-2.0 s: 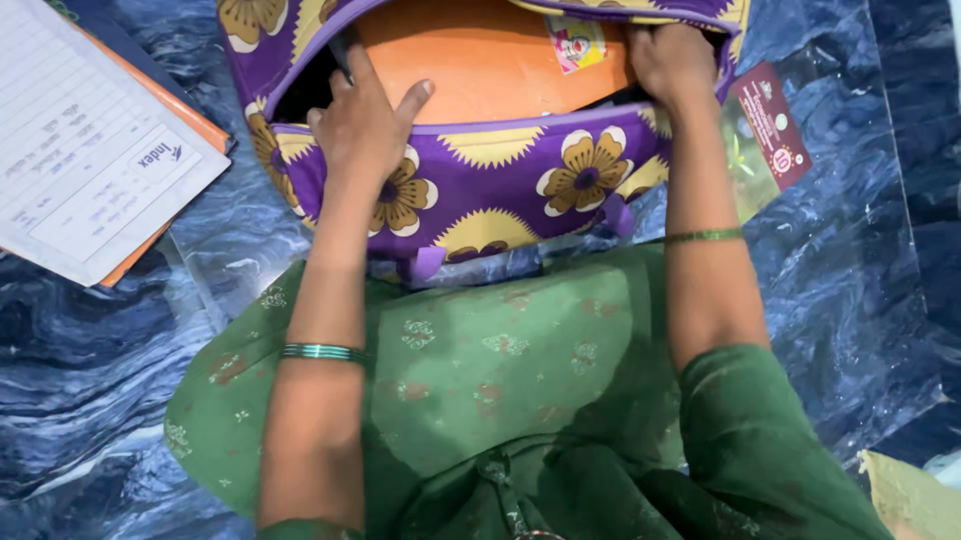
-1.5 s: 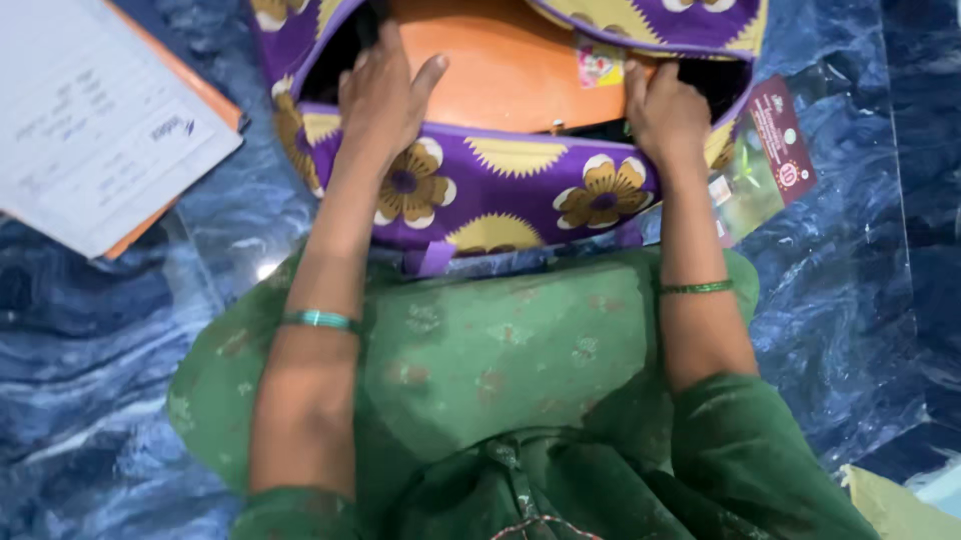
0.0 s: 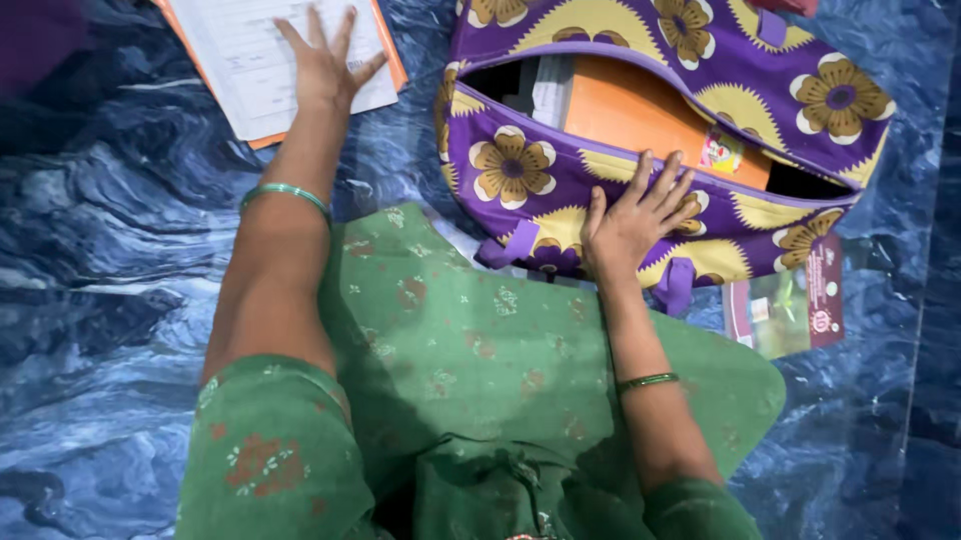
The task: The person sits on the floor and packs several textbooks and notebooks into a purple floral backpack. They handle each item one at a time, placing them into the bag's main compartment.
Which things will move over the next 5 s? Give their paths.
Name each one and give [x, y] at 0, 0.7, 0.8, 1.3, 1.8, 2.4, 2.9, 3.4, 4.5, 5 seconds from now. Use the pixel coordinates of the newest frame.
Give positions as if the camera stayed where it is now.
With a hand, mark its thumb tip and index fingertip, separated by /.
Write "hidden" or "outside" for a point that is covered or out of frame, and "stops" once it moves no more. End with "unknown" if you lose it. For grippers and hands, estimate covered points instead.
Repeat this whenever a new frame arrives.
purple floral bag: [653, 135] [653, 135] [653, 135] [653, 135] [653, 135] [653, 135] [653, 135] [653, 135] [597, 170] [592, 174]
white lined index notebook: [278, 57] [237, 61] [227, 52] [226, 39] [414, 90] [732, 176] [659, 158] [668, 177] [683, 265] [690, 262]
left hand: [348, 91]/[382, 55] [359, 85]/[356, 70] [353, 86]/[349, 76] [325, 70]/[324, 62] [604, 109]/[636, 102] [601, 181]/[606, 184] [546, 103]/[523, 75] [569, 157]/[573, 91] [574, 135]/[582, 76] [571, 144]/[575, 56]
right hand: [596, 190]/[651, 155] [592, 195]/[644, 158] [592, 195]/[645, 157] [594, 195]/[649, 158] [597, 200]/[647, 163] [798, 273]/[771, 233] [662, 240]/[654, 224] [735, 262]/[693, 227] [731, 313]/[722, 284] [749, 311]/[741, 273]

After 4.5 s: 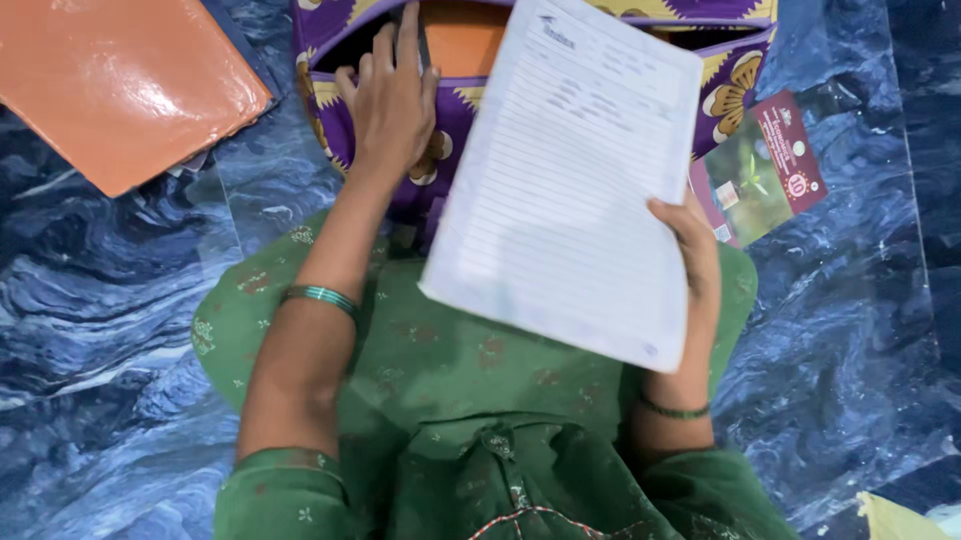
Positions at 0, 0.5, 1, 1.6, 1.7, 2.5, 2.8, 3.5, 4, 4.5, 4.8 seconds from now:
purple floral bag: [466, 105] [466, 111] [541, 141] [527, 120] [527, 119] [532, 116] [532, 116] [517, 110] [509, 98] [454, 70] [454, 70]
white lined index notebook: [568, 183] [563, 180] [550, 47] [521, 44] [524, 44] [531, 44] [523, 46] [476, 28] stops
glossy orange notebook with torn patch: [123, 83] [123, 83] [123, 83] [123, 83] [123, 83] [123, 83] [123, 83] [123, 83] [123, 83] [123, 83] [140, 103]
left hand: [433, 74]/[406, 5] [436, 85]/outside [435, 81]/outside [441, 81]/[440, 17] [439, 78]/[431, 5] [426, 44]/[393, 9] [449, 86]/[396, 37] [507, 200]/[469, 183] [459, 125]/[424, 112] [82, 69]/outside [94, 119]/[6, 108]
right hand: [656, 207]/[645, 177] [669, 200]/[655, 160] [607, 85]/[621, 56] [621, 132]/[639, 146] [624, 140]/[640, 151] [496, 79]/[502, 21] [479, 101]/[505, 28] [620, 151]/[622, 171] [587, 85]/[593, 55] [541, 91]/[543, 53] [537, 93]/[540, 53]

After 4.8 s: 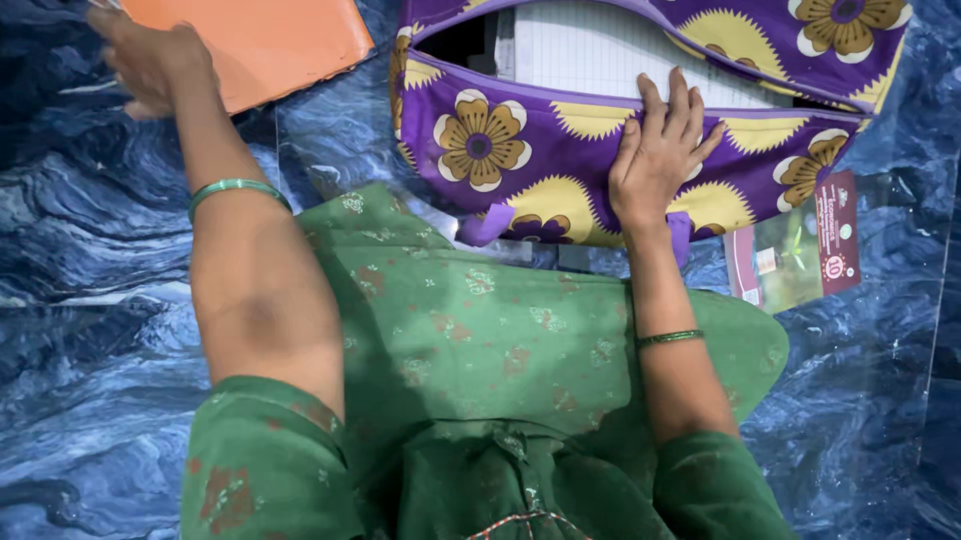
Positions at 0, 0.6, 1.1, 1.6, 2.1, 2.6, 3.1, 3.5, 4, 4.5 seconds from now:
purple floral bag: [638, 114] [638, 114] [638, 114] [623, 100] [550, 102] [594, 142] [632, 132] stops
glossy orange notebook with torn patch: [255, 42] [536, 57] [705, 66] [716, 202] [667, 178] [693, 82] [683, 81] [674, 72] [689, 69] [691, 61]
left hand: [170, 36]/[87, 5] outside [673, 178]/[705, 156] [550, 67]/[552, 53] [540, 81]/outside [543, 68]/outside [545, 109]/outside [547, 53]/outside [559, 64]/outside [550, 45]/outside
right hand: [632, 122]/[644, 82] [628, 115]/[643, 78] [756, 179]/[744, 134] [804, 236]/[812, 189] [770, 200]/[766, 168] [766, 120]/[796, 98] [735, 114]/[793, 85] [665, 163]/[705, 128] [650, 176]/[677, 159] [643, 209]/[689, 220]

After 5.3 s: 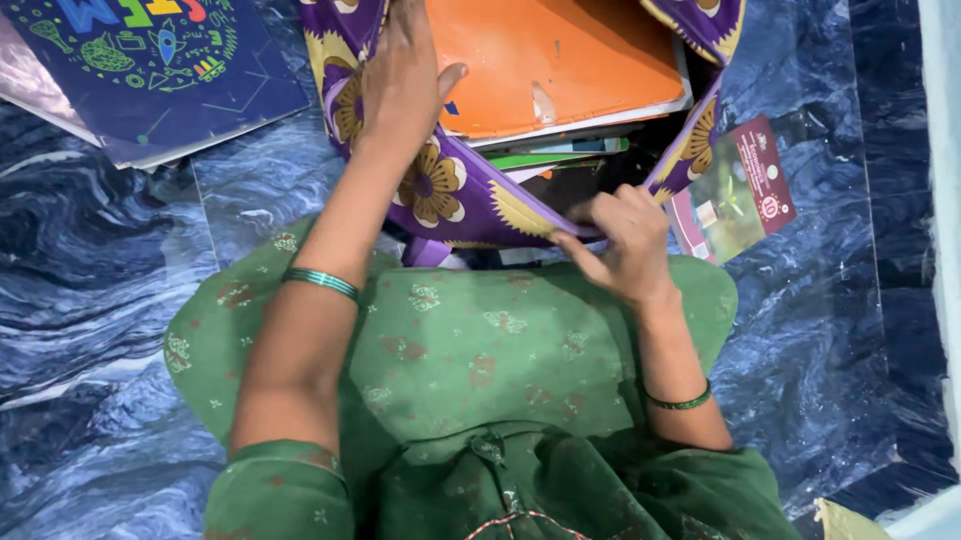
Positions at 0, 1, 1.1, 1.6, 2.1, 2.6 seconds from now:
glossy orange notebook with torn patch: [548, 60] [517, 55] stops
blue STEM notebook: [162, 57] [162, 57] [162, 57] [205, 64] [205, 71] [196, 49]
left hand: [461, 69]/outside [199, 10]/[161, 2] [147, 44]/[75, 33] [199, 66]/[132, 82] [209, 121]/[196, 156] [222, 59]/[203, 62]
right hand: [551, 232]/[567, 213] [498, 106]/[501, 60] [499, 106]/[501, 62] [495, 104]/[498, 61] [497, 99]/[501, 56] [491, 93]/[494, 46]

